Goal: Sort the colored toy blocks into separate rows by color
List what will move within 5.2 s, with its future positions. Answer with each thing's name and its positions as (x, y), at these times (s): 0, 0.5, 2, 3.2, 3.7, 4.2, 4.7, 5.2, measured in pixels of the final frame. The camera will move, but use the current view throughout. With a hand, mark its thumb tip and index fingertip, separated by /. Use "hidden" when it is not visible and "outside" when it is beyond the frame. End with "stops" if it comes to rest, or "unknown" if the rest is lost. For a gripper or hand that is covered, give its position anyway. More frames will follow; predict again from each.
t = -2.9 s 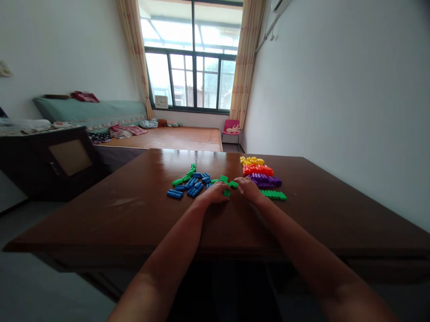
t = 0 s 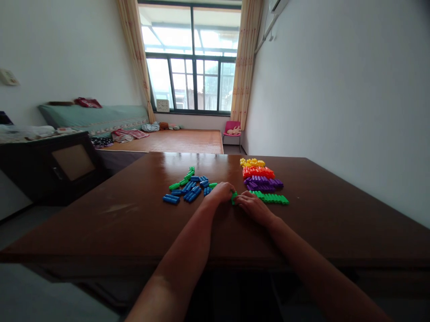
green toy block: (234, 195) (233, 196) (241, 184) (265, 193) (256, 193) stops
green toy block: (234, 201) (238, 201) (271, 182) (273, 195) (266, 190) (267, 194) stops
left hand: (232, 195)/(236, 194) (229, 199)/(237, 199) (239, 193)/(241, 184) (266, 198)/(266, 190) (255, 195)/(253, 186) (250, 198)/(250, 189) stops
right hand: (239, 205)/(236, 206) (239, 206)/(237, 204) (270, 188)/(272, 181) (275, 198)/(272, 186) (265, 193)/(270, 188) (273, 188)/(274, 187) (269, 195)/(267, 190) (266, 202)/(264, 188)

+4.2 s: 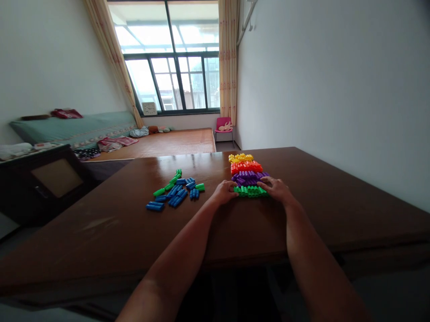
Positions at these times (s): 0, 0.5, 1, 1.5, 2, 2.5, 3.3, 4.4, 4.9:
green toy block: (159, 191) (159, 191) (159, 191) (159, 191) (159, 191) (160, 192) (155, 196) (210, 187) (212, 191)
green toy block: (169, 186) (169, 186) (169, 186) (169, 186) (169, 186) (169, 186) hidden (213, 198) (219, 194)
left hand: (237, 196)/(237, 186) (238, 196)/(239, 188) (239, 197)/(239, 188) (241, 197)/(239, 187) (213, 183)/(216, 177) (165, 193)/(167, 190) (154, 192)/(161, 190) (211, 190)/(212, 182) (215, 195)/(213, 187)
right hand: (258, 183)/(261, 181) (256, 190)/(254, 185) (253, 197)/(251, 183) (256, 182)/(256, 176) (247, 187)/(244, 180) (207, 194)/(201, 190) (174, 179)/(173, 178) (216, 195)/(214, 194) (217, 198)/(216, 196)

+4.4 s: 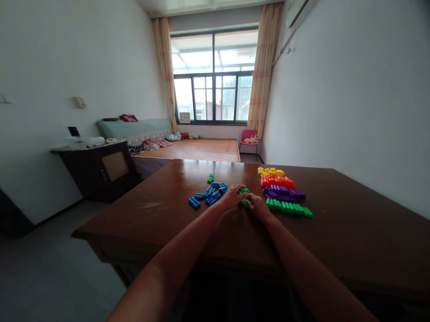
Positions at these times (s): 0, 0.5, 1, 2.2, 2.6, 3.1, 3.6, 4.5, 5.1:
green toy block: (232, 191) (232, 191) (232, 191) (232, 191) (232, 191) (232, 191) (231, 191) (238, 194) (245, 188)
green toy block: (245, 191) (244, 196) (242, 197) (278, 192) (280, 198) hidden hidden hidden hidden
green toy block: (245, 203) (252, 200) (260, 202) hidden hidden hidden hidden hidden hidden
green toy block: (210, 180) (210, 180) (210, 180) (210, 180) (210, 180) (210, 180) (210, 179) (205, 182) (223, 184)
left hand: (245, 194)/(246, 188) (247, 201)/(245, 193) (244, 202)/(244, 192) (279, 198)/(278, 190) (278, 198)/(275, 188) (206, 183)/(207, 181) (210, 181)/(213, 178) (207, 186)/(207, 182) unknown
right hand: (248, 201)/(245, 200) (248, 204)/(247, 202) (259, 207)/(257, 199) (309, 197)/(310, 189) (319, 195)/(317, 188) (276, 195)/(270, 189) (234, 194)/(232, 191) (239, 197)/(238, 190) (244, 192)/(245, 184)

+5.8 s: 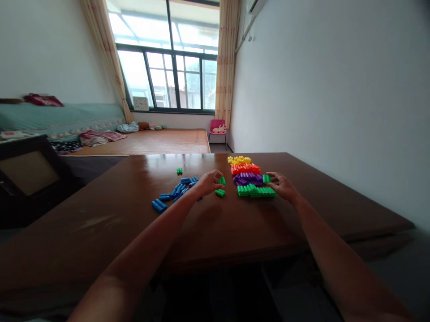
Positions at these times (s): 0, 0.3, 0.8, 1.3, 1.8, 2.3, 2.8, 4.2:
green toy block: (220, 192) (220, 192) (220, 192) (220, 192) (215, 194) (217, 195) (220, 194) (267, 185)
green toy block: (222, 181) (246, 180) (271, 186) hidden hidden hidden hidden hidden
green toy block: (179, 171) (179, 171) (179, 171) (179, 171) (179, 171) (190, 170) (202, 169) (245, 185)
left hand: (222, 186)/(222, 177) (248, 187)/(245, 179) (273, 191)/(272, 183) (216, 173)/(215, 170) (173, 178)/(175, 174) unknown
right hand: (265, 183)/(264, 175) (262, 191)/(259, 181) (286, 182)/(283, 178) (284, 181)/(280, 175) (220, 197)/(211, 192) (219, 200)/(215, 195) (224, 199)/(220, 194) (270, 186)/(266, 182)

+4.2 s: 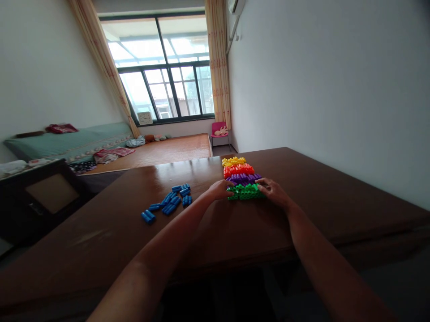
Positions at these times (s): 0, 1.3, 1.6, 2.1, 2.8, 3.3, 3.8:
green toy block: (255, 187) (247, 184) hidden hidden hidden hidden hidden
left hand: (233, 195)/(234, 185) (225, 195)/(227, 189) (227, 197)/(228, 190) (227, 198)/(228, 191) (227, 198)/(229, 191) (218, 191)/(223, 186) (160, 220)/(155, 203)
right hand: (259, 187)/(256, 183) (249, 186)/(246, 184) (251, 191)/(248, 189) (240, 188)/(238, 183) (242, 186)/(241, 181) (218, 220)/(215, 216) (188, 207)/(186, 198)

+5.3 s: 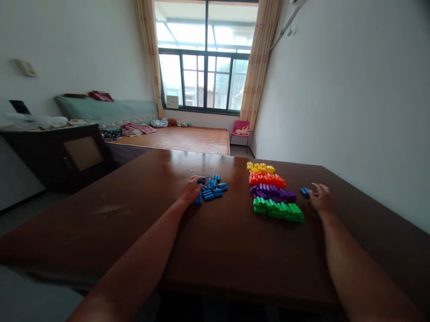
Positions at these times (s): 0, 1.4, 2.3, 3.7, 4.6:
blue toy block: hidden (324, 193) (315, 194) (309, 186) (304, 186)
left hand: (202, 185)/(206, 179) (214, 200)/(214, 189) (205, 181)/(207, 179) (204, 186)/(206, 186) (204, 186)/(206, 186)
right hand: (311, 190)/(310, 184) (322, 195)/(324, 190) (329, 193)/(325, 184) (307, 187)/(312, 185) (300, 186)/(307, 186)

